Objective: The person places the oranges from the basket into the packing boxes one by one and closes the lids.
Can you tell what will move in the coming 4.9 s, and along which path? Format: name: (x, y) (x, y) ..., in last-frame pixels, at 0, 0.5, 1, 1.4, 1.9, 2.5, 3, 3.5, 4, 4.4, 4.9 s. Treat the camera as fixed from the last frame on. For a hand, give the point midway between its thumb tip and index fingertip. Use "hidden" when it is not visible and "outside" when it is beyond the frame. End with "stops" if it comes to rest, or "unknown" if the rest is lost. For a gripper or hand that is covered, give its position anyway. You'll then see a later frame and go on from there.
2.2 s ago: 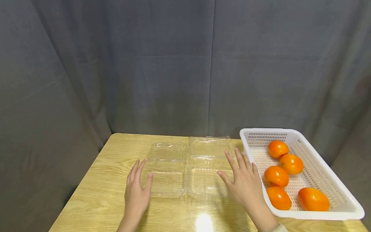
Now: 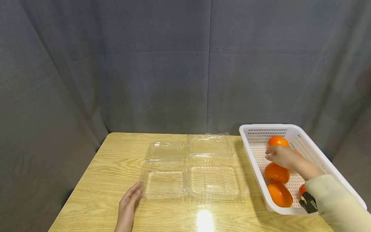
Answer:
orange: (277, 173) (278, 173) (278, 172) (278, 171) (277, 167) (273, 155) (256, 145) (227, 145) (194, 158) (174, 165) (158, 175)

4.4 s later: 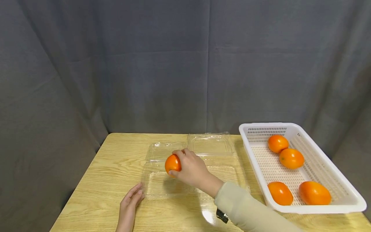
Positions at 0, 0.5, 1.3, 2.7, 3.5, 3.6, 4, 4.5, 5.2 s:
orange: (174, 165) (159, 175) (156, 183) stops
right hand: (173, 160) (159, 170) (157, 177) (169, 171) (211, 172) (217, 171) (235, 168) (259, 170) (270, 175)

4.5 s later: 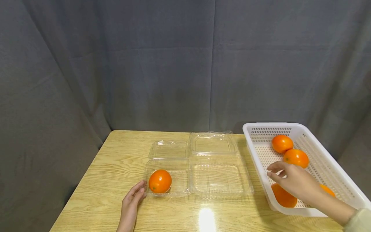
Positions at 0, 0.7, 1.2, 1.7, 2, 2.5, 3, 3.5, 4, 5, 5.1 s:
orange: (284, 196) (284, 196) (282, 195) (282, 192) (282, 190) (282, 173) (270, 159) (245, 157) (219, 161) (185, 174) (183, 174)
right hand: (263, 170) (274, 175) (270, 182) unknown

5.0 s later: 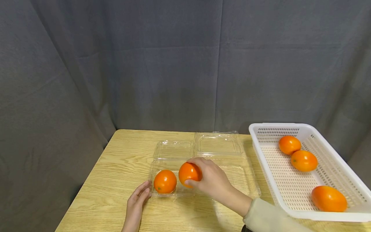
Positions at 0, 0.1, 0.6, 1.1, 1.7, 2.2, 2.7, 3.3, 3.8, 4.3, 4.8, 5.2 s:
orange: (190, 175) (188, 175) (182, 181) (181, 181) (181, 182) (181, 181) (179, 182) stops
left hand: (152, 180) (152, 180) (152, 180) (152, 180) (152, 179) (152, 179) (150, 180) (144, 176) (148, 160) (153, 156) stops
right hand: (187, 169) (186, 170) (180, 176) (179, 176) (178, 176) (178, 176) (176, 172) (185, 153) (187, 146) (186, 143) (190, 140) (189, 136)

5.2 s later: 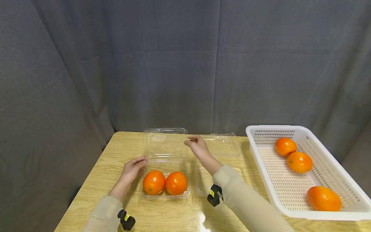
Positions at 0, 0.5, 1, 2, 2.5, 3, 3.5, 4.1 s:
orange: (154, 182) (154, 182) (154, 182) (154, 182) (154, 182) (146, 185) (142, 185) (141, 185)
orange: (176, 183) (176, 183) (176, 183) (176, 183) (176, 183) (167, 185) (163, 185) (162, 183)
clear plastic clamshell box: (166, 166) (164, 170) (164, 177) (164, 179) (164, 179) (155, 182) (152, 181) (151, 180)
left hand: (149, 157) (144, 161) (139, 173) (143, 187) (145, 188) (137, 191) (133, 191) (133, 192)
right hand: (187, 138) (185, 144) (188, 164) (189, 189) (188, 191) (180, 188) (176, 187) (176, 186)

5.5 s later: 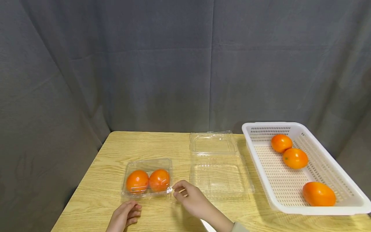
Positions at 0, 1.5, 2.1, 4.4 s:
left hand: (141, 196) (195, 183) stops
right hand: (175, 187) (219, 185) (236, 183) unknown

